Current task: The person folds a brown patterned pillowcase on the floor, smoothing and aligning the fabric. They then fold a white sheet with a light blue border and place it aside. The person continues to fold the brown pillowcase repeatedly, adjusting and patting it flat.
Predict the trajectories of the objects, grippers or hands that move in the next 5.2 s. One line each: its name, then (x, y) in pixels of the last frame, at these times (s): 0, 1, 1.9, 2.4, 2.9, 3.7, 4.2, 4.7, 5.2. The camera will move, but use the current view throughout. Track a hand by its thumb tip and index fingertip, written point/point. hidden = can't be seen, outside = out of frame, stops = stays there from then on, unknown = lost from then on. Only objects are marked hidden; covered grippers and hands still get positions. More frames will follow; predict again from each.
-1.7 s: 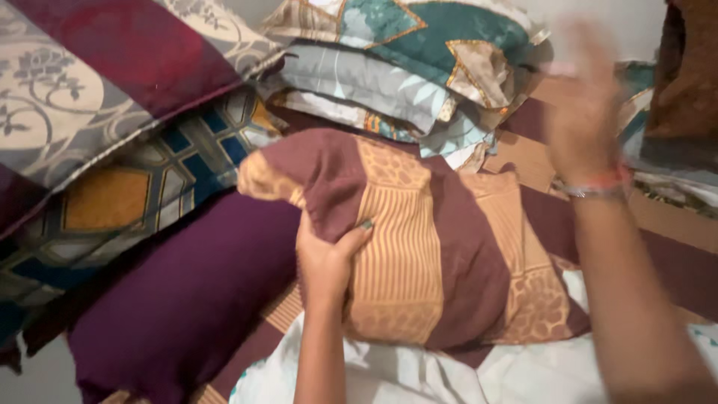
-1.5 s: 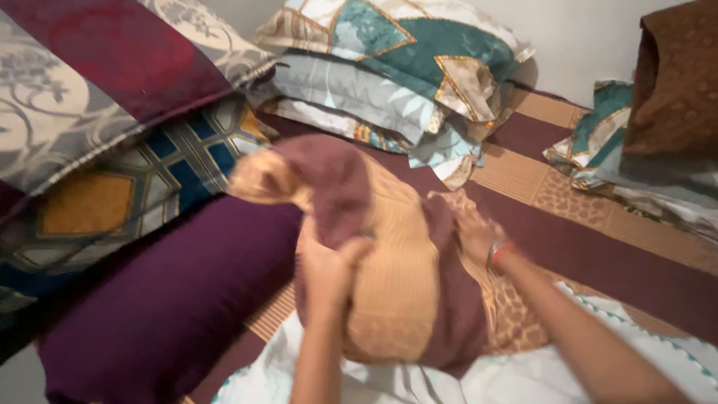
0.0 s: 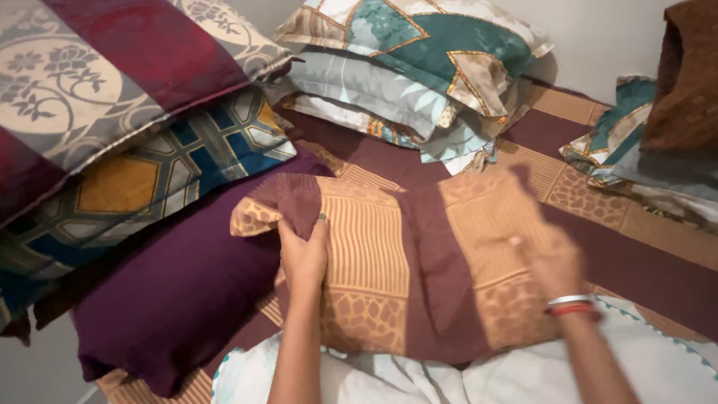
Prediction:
maroon and tan striped pillow: (415, 267) (451, 253) (451, 253) (456, 251) (436, 265) (460, 278) (498, 84) (411, 10) (412, 24)
white cloth with teal trim: (466, 379) (466, 379) (466, 379) (466, 379) (466, 379) (466, 379) (362, 249) (429, 268) (447, 351)
left hand: (324, 221)/(278, 216) (415, 144)/(392, 110) (403, 215)/(382, 190) (434, 250)/(411, 222) (407, 285)/(375, 255) (353, 271)/(320, 268) outside (417, 42)/(414, 4) (363, 284)/(346, 279)
right hand: (515, 240)/(538, 229) (475, 163)/(485, 126) (469, 191)/(487, 159) (430, 279)/(423, 247) (488, 281)/(499, 246) (557, 256)/(561, 244) (636, 54)/(644, 71) (496, 90)/(504, 70) (458, 239)/(453, 223)

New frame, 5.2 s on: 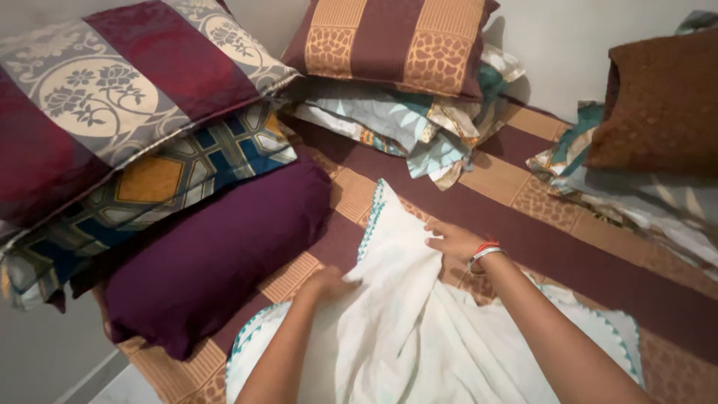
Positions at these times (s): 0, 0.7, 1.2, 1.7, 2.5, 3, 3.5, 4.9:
brown patterned pillow: (662, 107) (662, 107) (662, 107) (662, 107) (662, 107) (662, 107) (662, 107) outside
white cloth with teal trim: (409, 331) (393, 361) (401, 372) (408, 399) outside (427, 355) stops
left hand: (347, 277)/(334, 272) (292, 276)/(283, 271) (342, 328)/(324, 312) (370, 309)/(365, 281) (345, 312)/(338, 293) (357, 265)/(356, 224) (448, 233)/(468, 201) (582, 189)/(574, 192)
right hand: (430, 240)/(428, 226) (419, 290)/(414, 272) (425, 351)/(407, 316) (424, 316)/(426, 323) (490, 301)/(498, 294) (478, 263)/(477, 229) (619, 220)/(639, 166) outside

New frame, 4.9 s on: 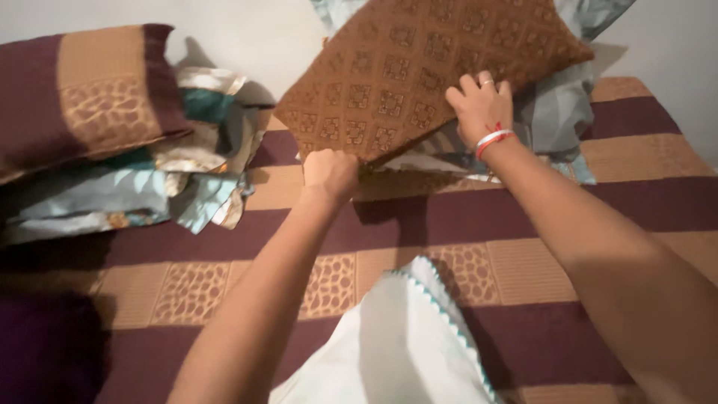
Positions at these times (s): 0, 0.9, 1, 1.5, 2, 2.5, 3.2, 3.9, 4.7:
brown patterned pillow: (421, 73) (210, 332) (202, 332) (266, 343) (251, 344) (247, 343) (278, 316) (258, 335) (267, 336)
left hand: (348, 171)/(345, 176) outside outside (215, 330)/(210, 336) (203, 322)/(203, 331) (10, 304)/(35, 325) outside (163, 334)/(168, 342) (167, 337)/(172, 342)
right hand: (465, 117)/(454, 102) (187, 290)/(173, 288) (186, 291)/(176, 281) (196, 345)/(197, 338) (253, 290)/(263, 298) (267, 277)/(280, 284) (274, 275)/(282, 278) (245, 281)/(260, 287) (195, 200)/(235, 218)

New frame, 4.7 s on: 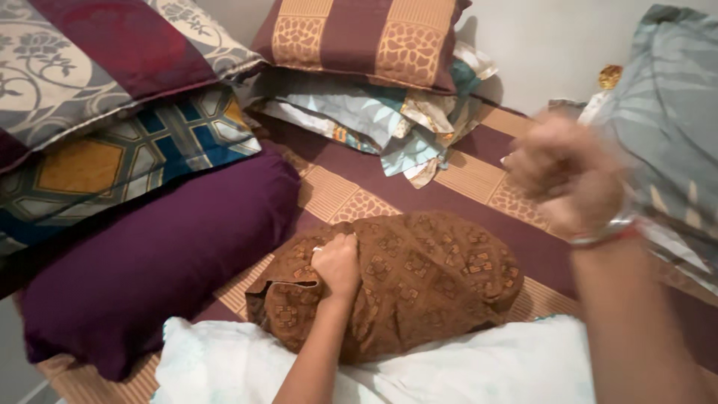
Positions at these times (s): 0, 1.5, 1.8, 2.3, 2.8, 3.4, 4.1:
brown patterned pillow: (387, 284) (396, 285) (394, 295) (391, 291) (391, 288) (388, 288) (386, 265)
left hand: (350, 240)/(351, 246) (341, 237)/(333, 252) (340, 239)/(334, 253) (339, 237)/(332, 250) (338, 235)/(332, 248) (336, 234)/(331, 247) (358, 247)/(356, 265)
right hand: (533, 143)/(554, 174) (505, 112)/(502, 152) (375, 251)/(391, 269) (518, 158)/(524, 190) (531, 142)/(541, 173) (470, 193)/(484, 215) (387, 214)/(393, 227)

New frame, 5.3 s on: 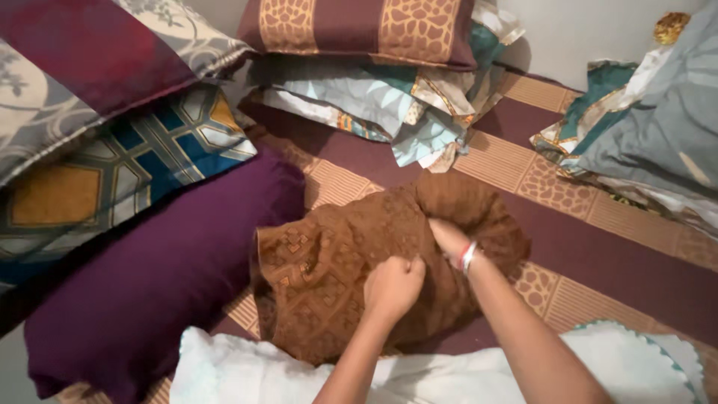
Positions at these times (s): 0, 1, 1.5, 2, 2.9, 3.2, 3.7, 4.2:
brown patterned pillow: (387, 264) (392, 251) (407, 298) (418, 317) (440, 326) (428, 328) (412, 326) (438, 226)
left hand: (413, 250)/(403, 273) (351, 251)/(340, 263) (337, 162)/(326, 197) (400, 255)/(384, 276) (362, 224)/(351, 247) (412, 269)/(403, 306) (325, 264)/(324, 269) (327, 193)/(322, 212)
right hand: (423, 218)/(414, 228) (378, 236)/(388, 253) (420, 273)/(432, 284) (476, 250)/(482, 267) (408, 282)/(427, 286) (544, 198)/(546, 218) (481, 232)/(498, 223) (587, 178)/(591, 212)

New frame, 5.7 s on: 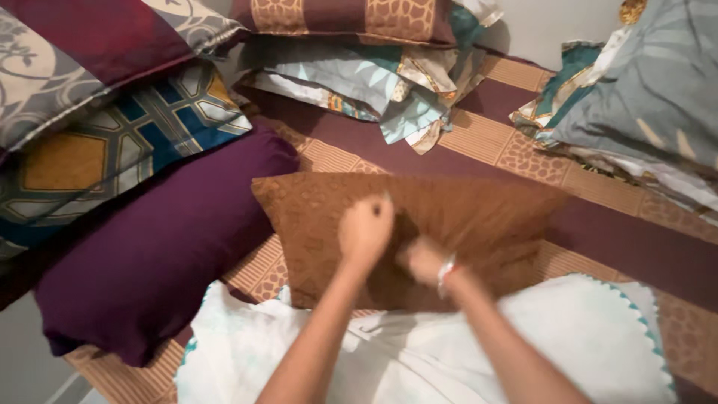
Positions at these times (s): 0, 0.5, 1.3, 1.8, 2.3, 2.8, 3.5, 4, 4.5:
brown patterned pillow: (409, 239) (420, 260) (428, 271) (399, 278) (407, 266) (399, 232) (422, 237) (410, 248) (401, 239)
left hand: (382, 195)/(377, 209) (364, 259)/(350, 274) (379, 225)/(363, 234) (419, 234)/(417, 266) (351, 219)/(343, 242) (353, 195)/(354, 218) (397, 178)/(401, 196) (391, 214)/(389, 235) (382, 206)/(380, 226)
right hand: (415, 243)/(424, 254) (424, 158)/(433, 177) (460, 225)/(475, 243) (579, 154)/(584, 179) (494, 149)/(505, 162) (390, 215)/(396, 230) (392, 235)/(396, 243) (449, 238)/(459, 257) (462, 199)/(469, 218)

